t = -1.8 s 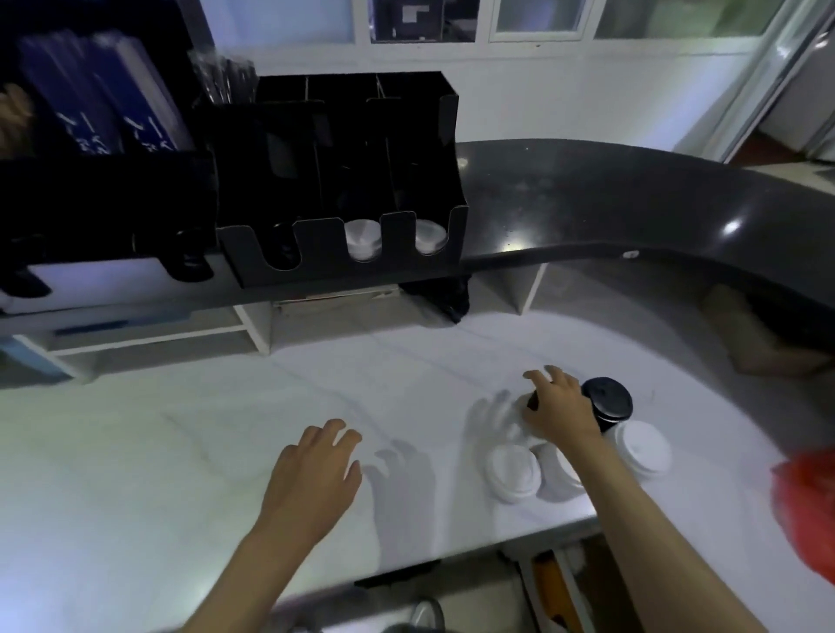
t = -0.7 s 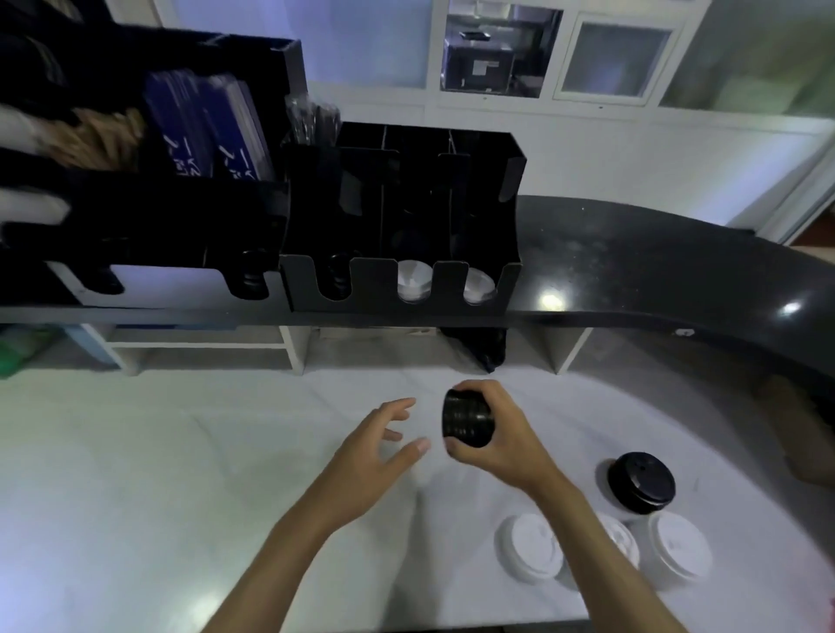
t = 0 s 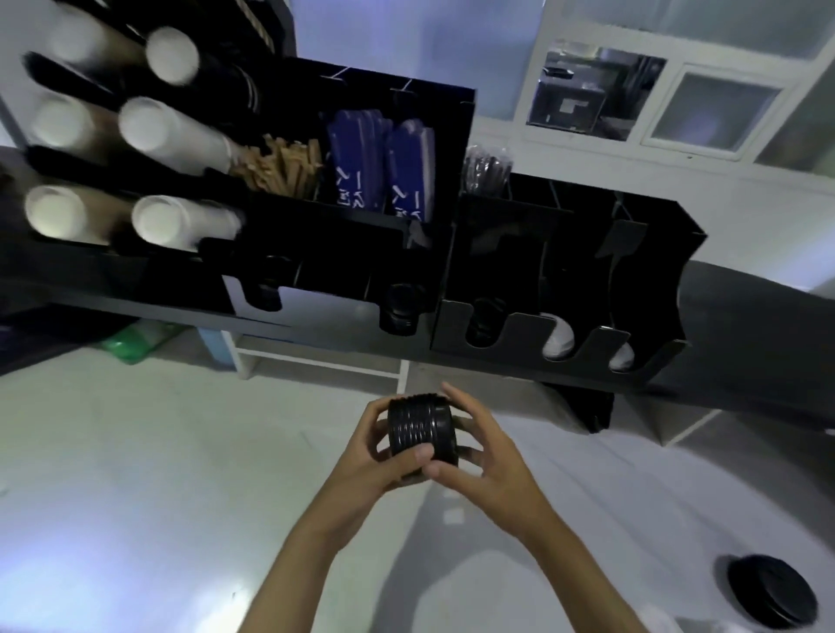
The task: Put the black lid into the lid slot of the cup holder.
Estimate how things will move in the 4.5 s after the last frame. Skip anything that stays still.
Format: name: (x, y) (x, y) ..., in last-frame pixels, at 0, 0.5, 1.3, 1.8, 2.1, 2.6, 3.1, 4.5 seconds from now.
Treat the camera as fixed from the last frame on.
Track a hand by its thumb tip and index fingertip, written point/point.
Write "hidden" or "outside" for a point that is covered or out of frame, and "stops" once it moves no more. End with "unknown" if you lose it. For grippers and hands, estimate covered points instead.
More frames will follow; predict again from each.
stack of black lids: (421, 432) (342, 432) (304, 364) (327, 365) (330, 383) (349, 441) (331, 474) (227, 344)
small stack of black lids: hidden (382, 428) (411, 287) (413, 302) (412, 301) (410, 297) (408, 305) (403, 288)
left hand: (433, 452)/(415, 405) (358, 444)/(350, 401) (316, 365)/(314, 344) (337, 364)/(334, 346) (344, 381)/(336, 362) (373, 448)/(343, 394) (356, 476)/(329, 425) (234, 336)/(245, 320)
right hand: (424, 464)/(442, 385) (370, 450)/(387, 395) (399, 311)/(402, 267) (406, 316)/(411, 284) (406, 317)/(405, 284) (408, 305)/(410, 276) (413, 324)/(415, 290) (242, 370)/(252, 326)

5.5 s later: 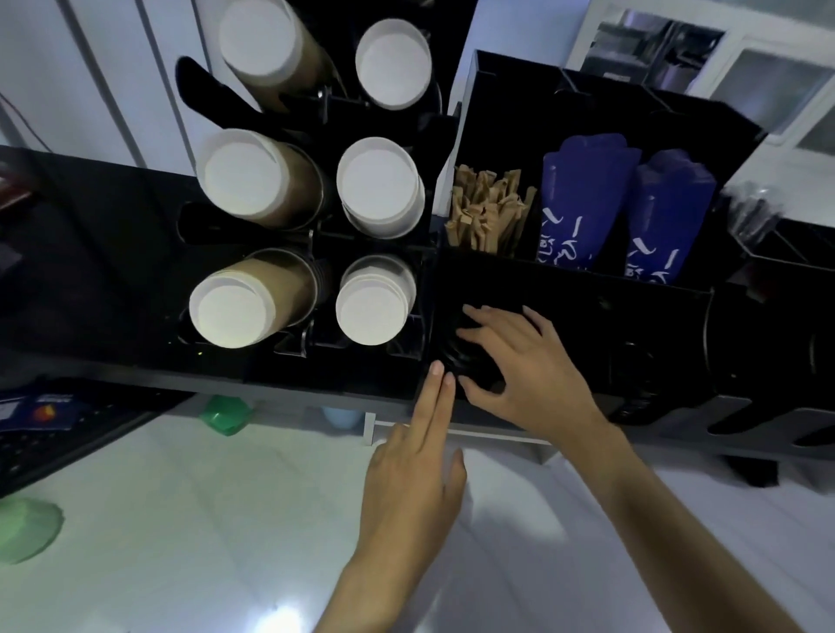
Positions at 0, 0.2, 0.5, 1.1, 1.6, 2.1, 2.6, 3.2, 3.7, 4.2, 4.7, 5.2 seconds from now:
stack of black lids: (467, 355) (470, 356) (469, 346) (479, 337) stops
stack of black lids: hidden hidden hidden outside outside outside outside outside outside outside (752, 590) (768, 554)
small stack of black lids: hidden hidden hidden hidden hidden hidden hidden hidden hidden hidden (810, 551) (802, 379)
left hand: (459, 447)/(440, 371) (463, 448)/(445, 373) (458, 456)/(455, 377) (567, 516)/(562, 458) (702, 624)/(694, 576) outside outside outside outside outside/(787, 539) (776, 604)/(699, 522) (788, 564)/(704, 483)
right hand: (464, 377)/(464, 335) (463, 374)/(469, 336) (464, 383)/(470, 338) (658, 544)/(657, 514) outside outside outside outside outside outside/(832, 534) (778, 587)/(788, 505) (760, 409)/(792, 352)

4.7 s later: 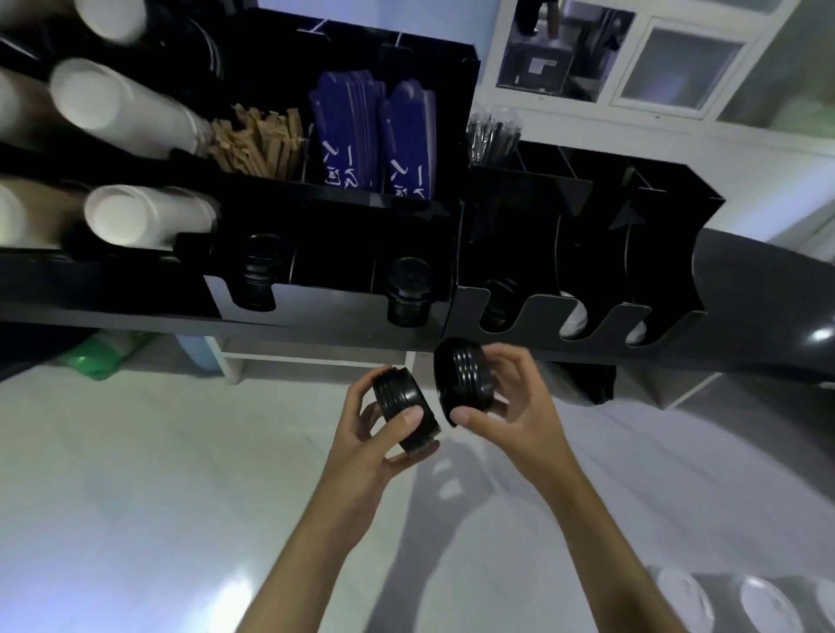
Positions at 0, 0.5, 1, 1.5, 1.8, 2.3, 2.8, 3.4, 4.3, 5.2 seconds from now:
stack of black lids: (406, 409) (419, 380) (436, 380) (447, 380) (464, 373) (476, 369) (473, 370) (510, 369) (477, 351) (426, 350)
small stack of black lids: (463, 380) (518, 266) (510, 298) (506, 297) (506, 296) (506, 295) (517, 285) (517, 285) (517, 285) hidden
left hand: (423, 418)/(403, 375) (436, 387)/(408, 344) (451, 387)/(421, 348) (461, 386)/(430, 347) (477, 378)/(446, 340) (491, 372)/(455, 336) (488, 375)/(451, 335) (523, 387)/(489, 323) (490, 373)/(453, 318) (440, 361)/(411, 321)
right hand: (448, 415)/(478, 358) (497, 298)/(519, 247) (502, 323)/(505, 287) (502, 324)/(512, 293) (502, 323)/(517, 294) (503, 318)/(517, 300) (521, 316)/(524, 302) (510, 396)/(517, 352) (487, 379)/(495, 336) (499, 313)/(507, 285)

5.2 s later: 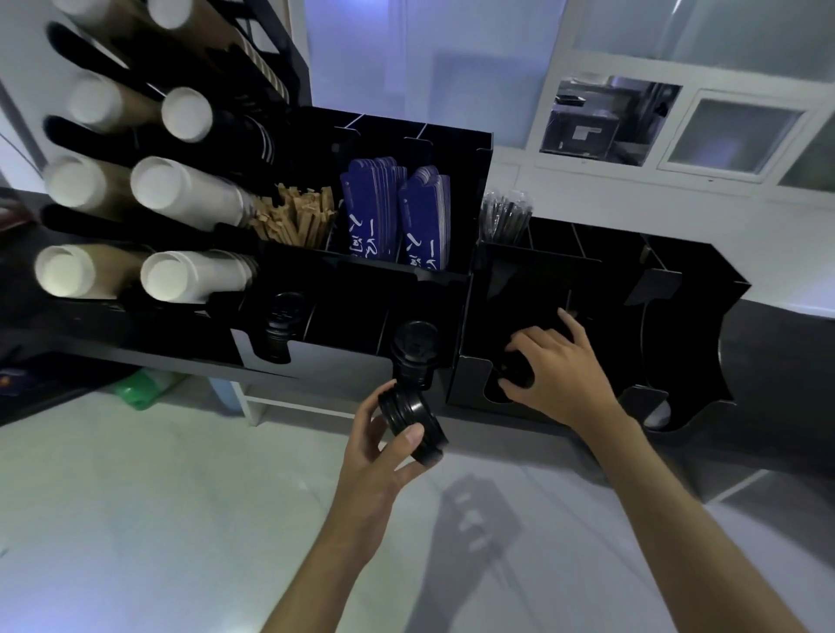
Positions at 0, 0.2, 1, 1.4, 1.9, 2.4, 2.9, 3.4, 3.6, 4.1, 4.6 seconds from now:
stack of black lids: (412, 422) (417, 423) (438, 421) (432, 411) (416, 413) (417, 417) (411, 407) (406, 355) (414, 335) (421, 343) (422, 341)
left hand: (425, 434)/(406, 388) (429, 434)/(411, 390) (448, 434)/(426, 385) (445, 426)/(424, 377) (427, 423)/(408, 378) (427, 426)/(409, 381) (424, 411)/(399, 369) (389, 370)/(374, 330) (369, 401)/(352, 340) (366, 412)/(353, 346) (357, 411)/(350, 347)
right hand: (505, 382)/(515, 355) (506, 380)/(524, 362) (452, 462)/(438, 389) (455, 433)/(465, 397) (499, 377)/(511, 346) (505, 380)/(524, 365) (481, 361)/(502, 347) (400, 391)/(421, 349) (401, 369)/(419, 328) (411, 362)/(420, 338) (412, 364)/(415, 335)

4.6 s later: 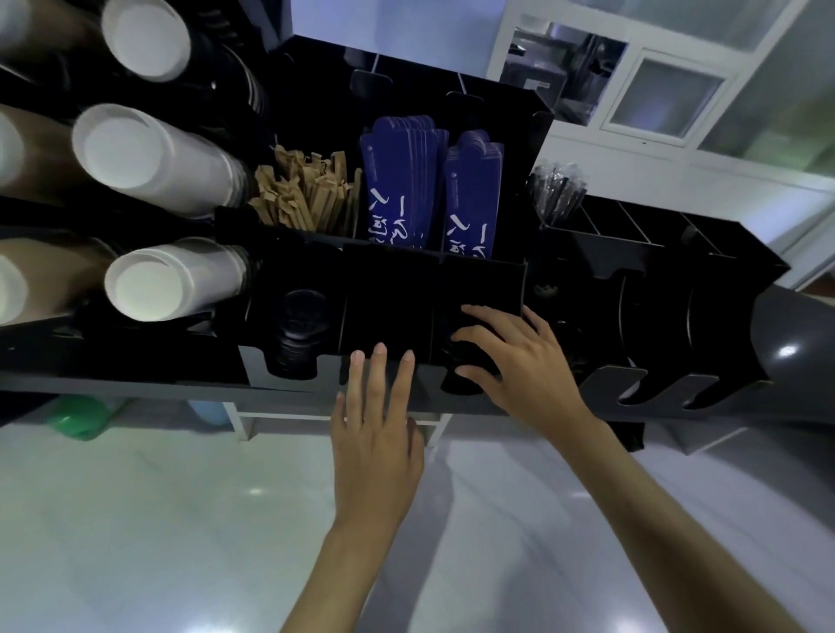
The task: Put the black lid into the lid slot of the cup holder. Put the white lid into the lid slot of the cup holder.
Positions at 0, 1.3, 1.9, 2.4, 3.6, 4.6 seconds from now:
left hand: (403, 426)/(396, 356) (596, 617)/(601, 586) outside outside outside/(743, 598) outside/(567, 556)
right hand: (462, 368)/(463, 334) outside/(716, 626) outside outside outside/(782, 583) outside/(607, 550)

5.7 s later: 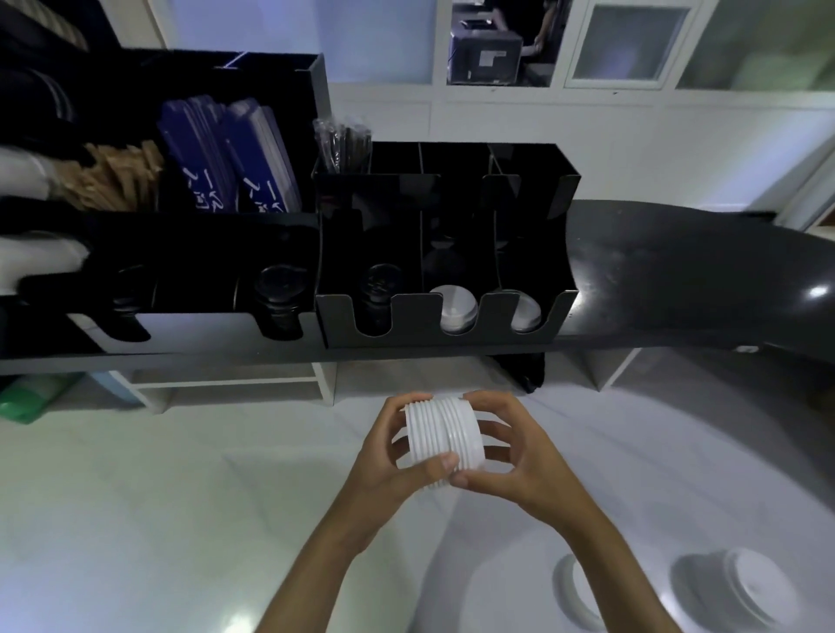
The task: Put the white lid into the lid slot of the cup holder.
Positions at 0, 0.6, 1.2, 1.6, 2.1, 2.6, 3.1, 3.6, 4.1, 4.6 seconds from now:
stack of white lids: (442, 439) (411, 372) (422, 377) (426, 381) (436, 384) (437, 374) (434, 374) (407, 371) (379, 367) (379, 367)
small stack of white lids: hidden (493, 325) (520, 295) (519, 301) (522, 301) (518, 294) (518, 294) (518, 294) (518, 294) hidden
small stack of white lids: hidden hidden hidden hidden hidden hidden hidden (436, 362) (464, 260) (454, 297)
left hand: (458, 456)/(431, 397) (427, 376)/(409, 339) (441, 381)/(419, 347) (448, 387)/(421, 348) (461, 393)/(421, 345) (466, 386)/(425, 328) (457, 394)/(426, 335) (433, 375)/(406, 328) (403, 363)/(378, 327) (403, 361)/(378, 329)
right hand: (447, 475)/(465, 399) (481, 358)/(501, 295) (518, 328)/(509, 272) (526, 328)/(514, 298) (528, 321)/(529, 310) (453, 416)/(437, 338) (444, 411)/(438, 337) (434, 393)/(427, 324) (454, 294)/(463, 226) (458, 323)/(439, 270)

